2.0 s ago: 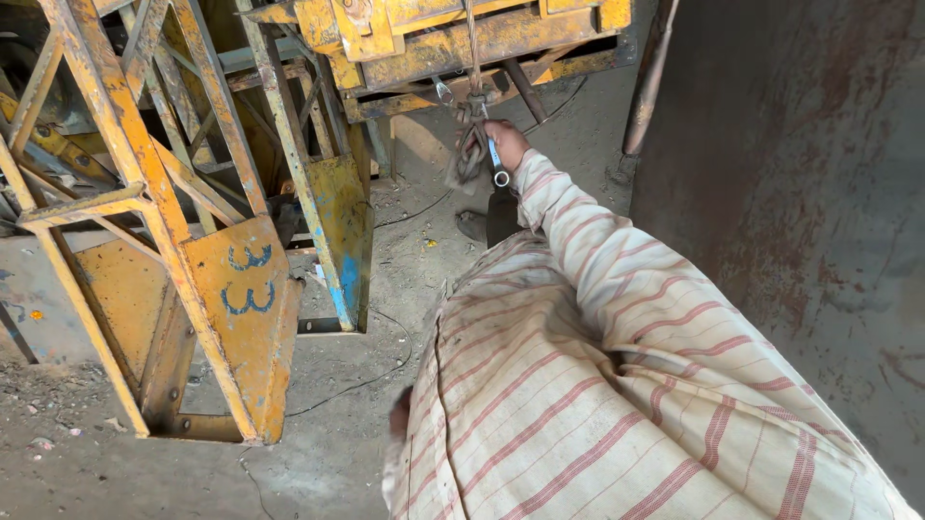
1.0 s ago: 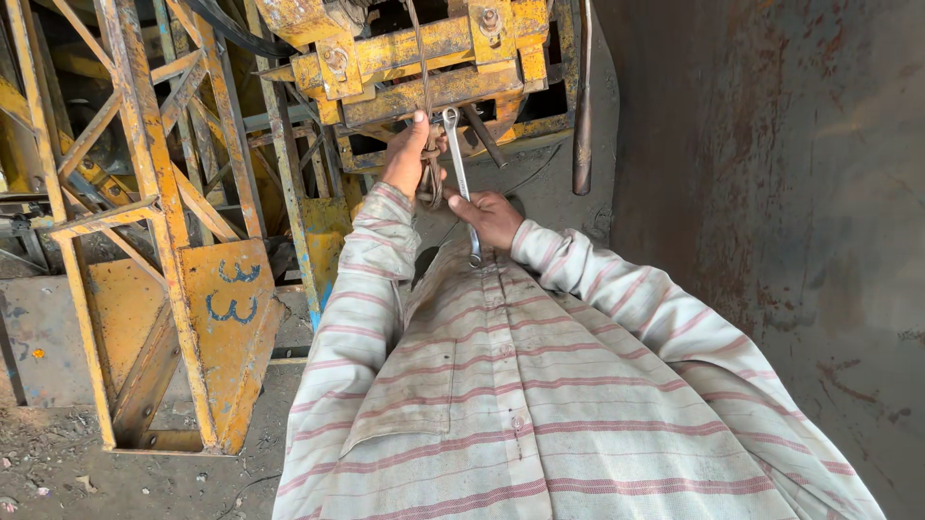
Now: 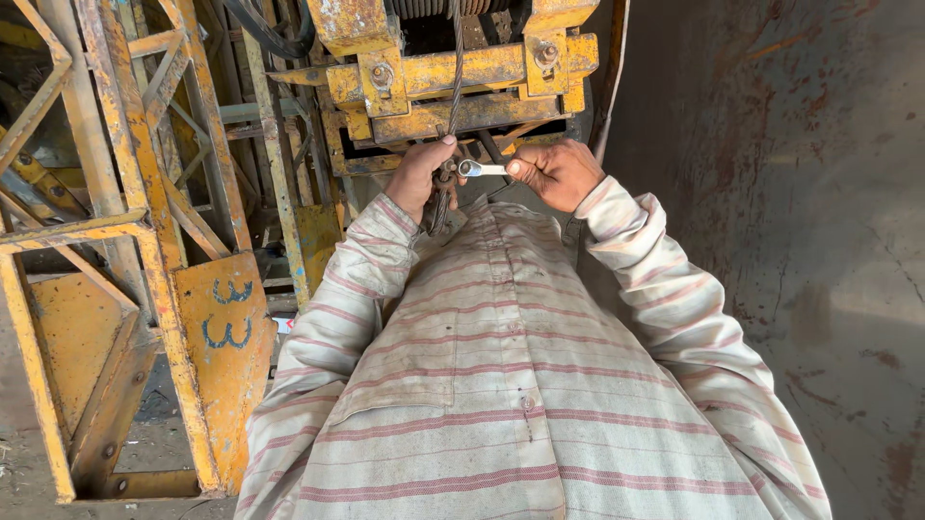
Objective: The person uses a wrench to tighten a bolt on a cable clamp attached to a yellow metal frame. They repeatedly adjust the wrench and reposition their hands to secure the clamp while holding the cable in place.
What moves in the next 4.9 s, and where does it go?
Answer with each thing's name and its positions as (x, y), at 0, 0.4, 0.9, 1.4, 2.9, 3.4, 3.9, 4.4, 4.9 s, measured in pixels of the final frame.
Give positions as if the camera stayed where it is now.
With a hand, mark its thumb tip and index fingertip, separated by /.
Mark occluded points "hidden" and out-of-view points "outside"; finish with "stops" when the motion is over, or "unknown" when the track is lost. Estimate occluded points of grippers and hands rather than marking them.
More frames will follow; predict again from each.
silver ring wrench: (517, 170) (515, 126) (504, 92) (512, 140) (538, 196) (512, 167) (502, 155) (496, 176) (471, 186)
steel cable end with clamps and hook: (442, 181) (431, 176) (427, 176) (424, 175) (437, 178) (434, 178) (429, 185) (428, 173) (410, 175)
left hand: (447, 137)/(459, 165) (438, 131)/(454, 159) (436, 125)/(451, 154) (426, 127)/(443, 160) (437, 135)/(452, 162) (430, 128)/(446, 163) (429, 136)/(446, 163) (432, 135)/(441, 160) (412, 132)/(421, 161)
right hand: (508, 168)/(521, 174) (494, 141)/(506, 132) (486, 130)/(502, 94) (491, 151)/(502, 144) (534, 199)/(528, 196) (509, 168)/(511, 169) (493, 158)/(505, 154) (479, 177)/(496, 184) (460, 185)/(472, 193)

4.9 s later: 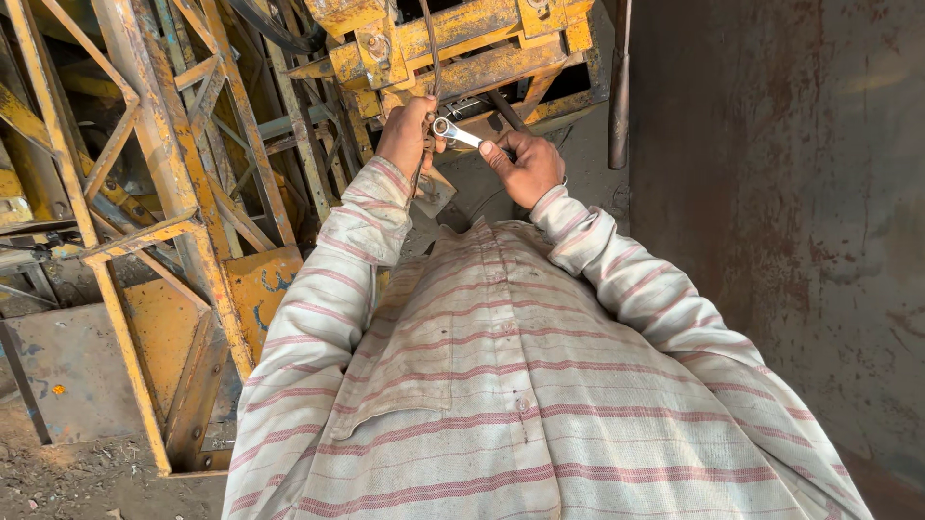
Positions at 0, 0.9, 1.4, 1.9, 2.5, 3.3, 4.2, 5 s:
silver ring wrench: (494, 150) (513, 142) (524, 141) (517, 127) (544, 99) (517, 165) (516, 170) (522, 171)
steel cable end with clamps and hook: (428, 147) (437, 158) (445, 153) (454, 156) (453, 159) (469, 152) (473, 152) (475, 156)
left hand: (424, 98)/(439, 130) (430, 175)/(452, 152) (426, 171)/(449, 193) (466, 201)/(478, 196) (476, 197)/(475, 189) (492, 179)/(486, 165) (496, 173)/(489, 161) (500, 175)/(478, 160)
right hand: (480, 149)/(497, 159) (505, 147)/(517, 149) (508, 149)/(520, 156) (503, 131)/(520, 136) (538, 113)/(529, 107) (515, 187)/(505, 143) (517, 209)/(509, 172) (530, 185)/(510, 174)

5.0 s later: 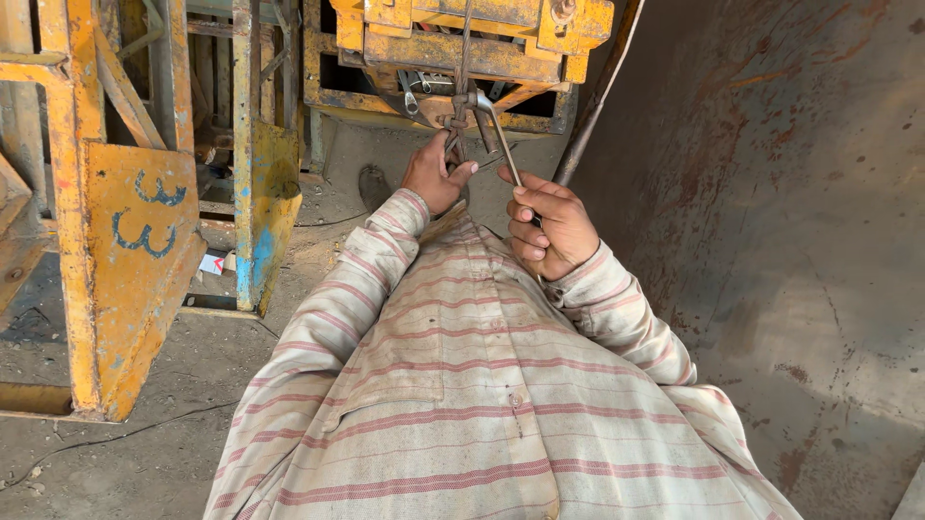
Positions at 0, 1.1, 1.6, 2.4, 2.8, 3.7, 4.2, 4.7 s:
silver ring wrench: (515, 173) (535, 121) (497, 158) (504, 142) (481, 158) (469, 98) (478, 42) (467, 32)
steel cable end with clamps and hook: (455, 137) (437, 133) (426, 134) (429, 140) (426, 144) (424, 144) (437, 133) (439, 137)
left hand: (475, 167)/(455, 142) (456, 169)/(454, 137) (439, 171)/(436, 150) (441, 179)/(437, 166) (440, 182)/(433, 175) (446, 166)/(441, 165) (458, 151)/(453, 148) (458, 161)/(458, 157)
right hand: (519, 190)/(501, 171) (593, 117)/(585, 94) (544, 167)/(531, 155) (581, 134)/(581, 98) (541, 181)/(532, 170) (521, 25)/(498, 27) outside outside

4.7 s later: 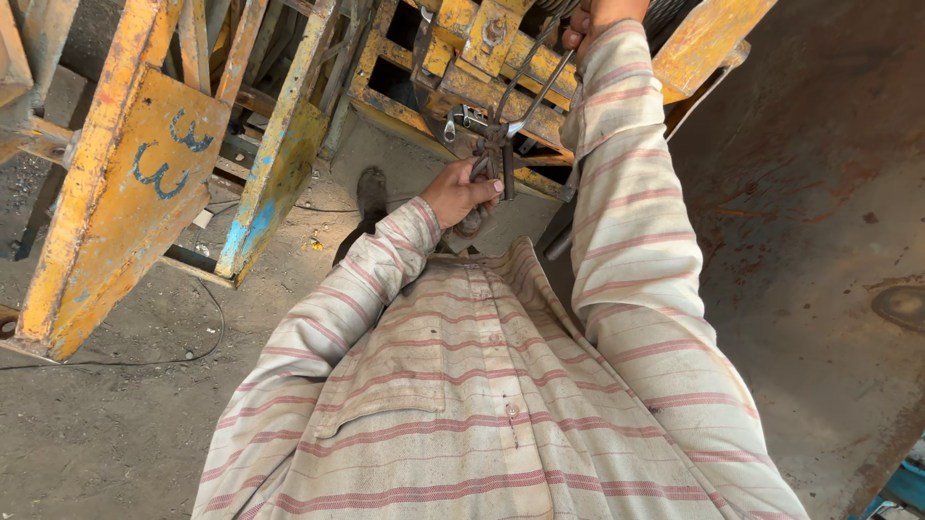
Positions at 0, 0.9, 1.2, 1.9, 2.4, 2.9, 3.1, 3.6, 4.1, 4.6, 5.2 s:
silver ring wrench: (549, 79) (548, 140) (494, 208) (487, 202) hidden hidden hidden hidden hidden (518, 292) (707, 241)
steel cable end with clamps and hook: (487, 159) (465, 161) (464, 151) (495, 160) (496, 170) (496, 188) (486, 186) (492, 190) (493, 189) (461, 167) (473, 166)
left hand: (499, 186)/(496, 181) (466, 189)/(463, 184) (457, 182)/(453, 160) (480, 211)/(475, 176) (500, 218)/(499, 186) (491, 208)/(501, 192) (488, 180)/(496, 167) (512, 207)/(513, 210) (508, 216)/(503, 217) (472, 205)/(465, 204) (484, 200)/(475, 196)
right hand: outside (570, 139)/(569, 129) (484, 203)/(490, 196) (448, 209)/(491, 186) (458, 200)/(501, 196) (461, 224)/(503, 215) (450, 226)/(481, 207) (451, 236)/(465, 204) (475, 244)/(481, 235) (548, 305)/(558, 296) (659, 293)/(676, 250)

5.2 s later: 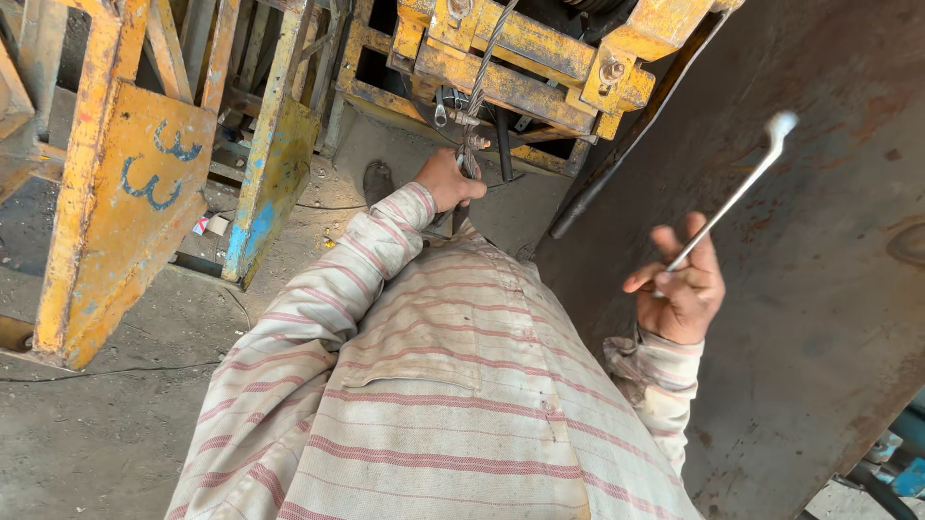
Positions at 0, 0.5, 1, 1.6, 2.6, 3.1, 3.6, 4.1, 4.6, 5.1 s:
silver ring wrench: (718, 214) (562, 187) (534, 165) (520, 153) (500, 196) (503, 199) (530, 171) (523, 137) (527, 162) (511, 179)
steel cable end with clamps and hook: (467, 155) (461, 148) (455, 142) (451, 140) (466, 152) (462, 146) (452, 147) (453, 143) (461, 149) (460, 153)
left hand: (482, 190)/(473, 186) (479, 183)/(474, 173) (471, 179)/(471, 169) (470, 173)/(468, 164) (481, 179)/(474, 162) (476, 182)/(470, 162) (461, 187)/(457, 172) (466, 187)/(460, 174) (464, 185)/(459, 172) (469, 171)/(462, 163)
right hand: (669, 273)/(685, 226) (558, 209)/(558, 210) (551, 170)/(553, 186) (537, 160)/(542, 178) (510, 222)/(494, 247) (511, 235)/(494, 257) (552, 186)/(548, 212) (544, 132)/(552, 141) (543, 159)/(550, 184) (525, 202)/(515, 228)

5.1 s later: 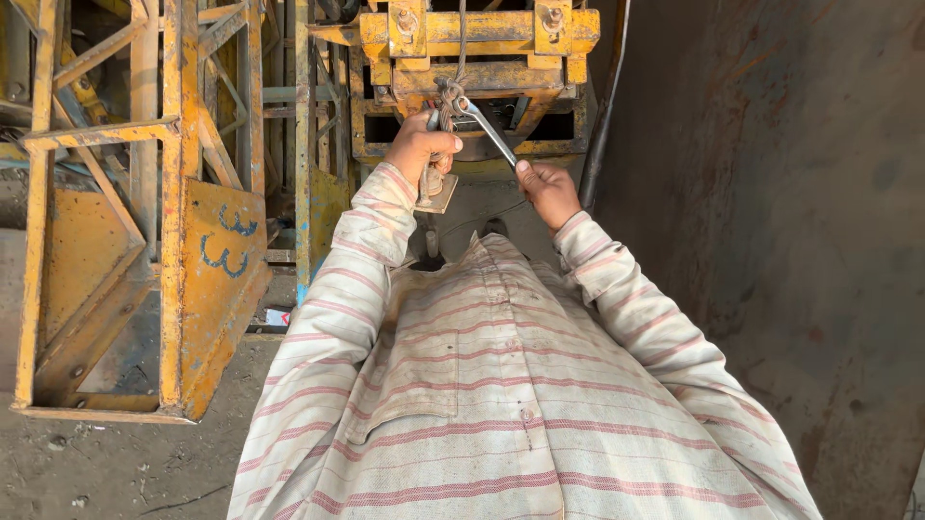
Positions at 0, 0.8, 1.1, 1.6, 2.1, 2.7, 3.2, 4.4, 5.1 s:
silver ring wrench: (502, 147) (500, 152) (504, 148) (493, 121) (506, 134) (505, 115) (508, 122) (518, 114) (520, 103)
steel cable end with clamps and hook: (441, 130) (435, 141) (425, 146) (427, 140) (440, 138) (433, 115) (439, 108) (442, 133) (444, 131)
left hand: (454, 141)/(447, 139) (450, 169)/(443, 160) (439, 171)/(434, 162) (445, 169)/(437, 162) (450, 162)/(443, 158) (450, 114)/(442, 127) (454, 110)/(453, 119) (469, 148)/(466, 144) (470, 140)/(465, 137)
right hand: (521, 162)/(523, 191) (526, 167)/(526, 200) (529, 148)/(538, 177) (507, 108)/(531, 118) (518, 122)/(532, 143) (527, 129)/(535, 161) (531, 153)/(531, 181) (533, 123)/(548, 123) (531, 117)/(556, 125)

